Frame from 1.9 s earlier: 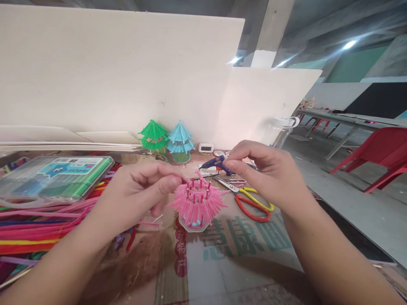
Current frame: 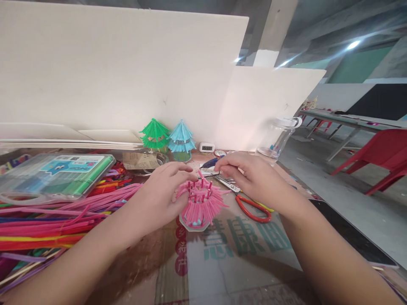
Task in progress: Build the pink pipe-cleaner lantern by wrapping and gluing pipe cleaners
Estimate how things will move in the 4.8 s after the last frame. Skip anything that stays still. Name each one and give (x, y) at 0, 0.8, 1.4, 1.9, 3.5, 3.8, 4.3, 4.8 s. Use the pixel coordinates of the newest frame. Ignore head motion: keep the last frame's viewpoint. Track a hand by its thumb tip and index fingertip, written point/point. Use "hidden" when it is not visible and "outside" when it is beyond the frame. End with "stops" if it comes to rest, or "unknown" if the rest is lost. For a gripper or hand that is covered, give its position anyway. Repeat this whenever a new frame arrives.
left hand: (186, 190)/(200, 183) (194, 194)/(205, 189) (195, 191)/(204, 187) (187, 184)/(197, 180) (192, 188)/(199, 182) (192, 190)/(201, 184) (188, 186)/(196, 183) (194, 190)/(202, 185)
right hand: (222, 167)/(216, 175) (206, 190)/(206, 195) (251, 139)/(253, 161) (231, 146)/(239, 164) (239, 181)/(232, 180) (244, 177)/(239, 178) (240, 177)/(235, 178) (219, 185)/(212, 181)

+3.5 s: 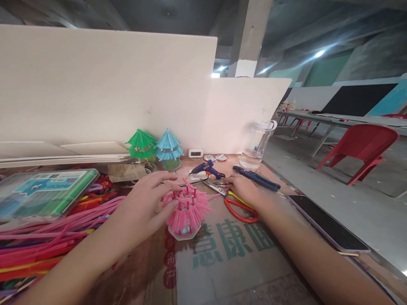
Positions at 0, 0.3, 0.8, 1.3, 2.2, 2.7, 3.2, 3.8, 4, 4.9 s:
pink pipe-cleaner lantern: (188, 211) (187, 212) (186, 212) (184, 214) (185, 212) (185, 214) (185, 213) (186, 211) (183, 204) (179, 201)
scissors with red and yellow handles: (234, 202) (234, 202) (234, 202) (234, 202) (234, 202) (234, 202) (234, 202) (234, 207) (250, 208) (252, 218)
long pink pipe cleaner: hidden hidden hidden hidden hidden hidden hidden hidden (217, 193) (199, 185)
left hand: (176, 198)/(184, 191) (176, 199)/(186, 193) (172, 196)/(181, 192) (178, 200)/(187, 193) (172, 199)/(183, 192) (173, 198)/(181, 190) (178, 210)/(169, 168) (181, 210)/(174, 168) (176, 205)/(173, 166) (171, 201)/(172, 166)
right hand: (228, 185)/(221, 184) (232, 180)/(227, 182) (228, 181)/(224, 183) (202, 192)/(196, 188) unknown

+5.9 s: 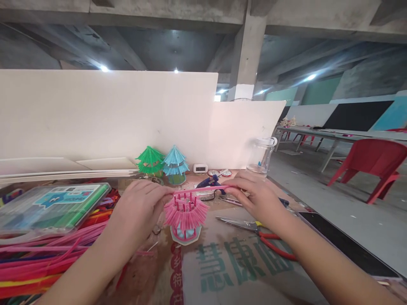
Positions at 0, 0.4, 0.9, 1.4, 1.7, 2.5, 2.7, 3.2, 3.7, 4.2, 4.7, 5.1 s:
long pink pipe cleaner: (207, 188) (199, 144) (221, 169) (203, 198) (206, 194) (245, 206) (245, 206) (244, 207) (243, 201) stops
left hand: (169, 193)/(173, 195) (160, 179)/(160, 182) (193, 213)/(193, 223) (175, 195)/(181, 196) (182, 200)/(186, 200) stops
right hand: (227, 185)/(221, 187) (257, 166)/(247, 163) (221, 212)/(207, 205) (207, 199)/(202, 203) (198, 192)/(188, 195) (199, 197)/(190, 202) stops

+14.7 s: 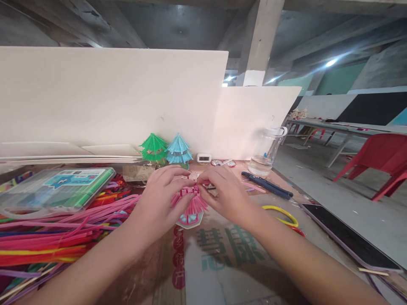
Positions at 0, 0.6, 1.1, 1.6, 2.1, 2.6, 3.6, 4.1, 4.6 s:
long pink pipe cleaner: (251, 186) (244, 192) (244, 192) (243, 191) (244, 191) (244, 189) (244, 189) (242, 185) (243, 185)
left hand: (189, 190)/(196, 184) (180, 186)/(186, 186) (180, 186)/(186, 186) (180, 187)/(186, 187) (180, 186)/(186, 187) (182, 187)/(188, 185) (181, 189)/(188, 188) (181, 188)/(187, 188) (186, 188)/(192, 183)

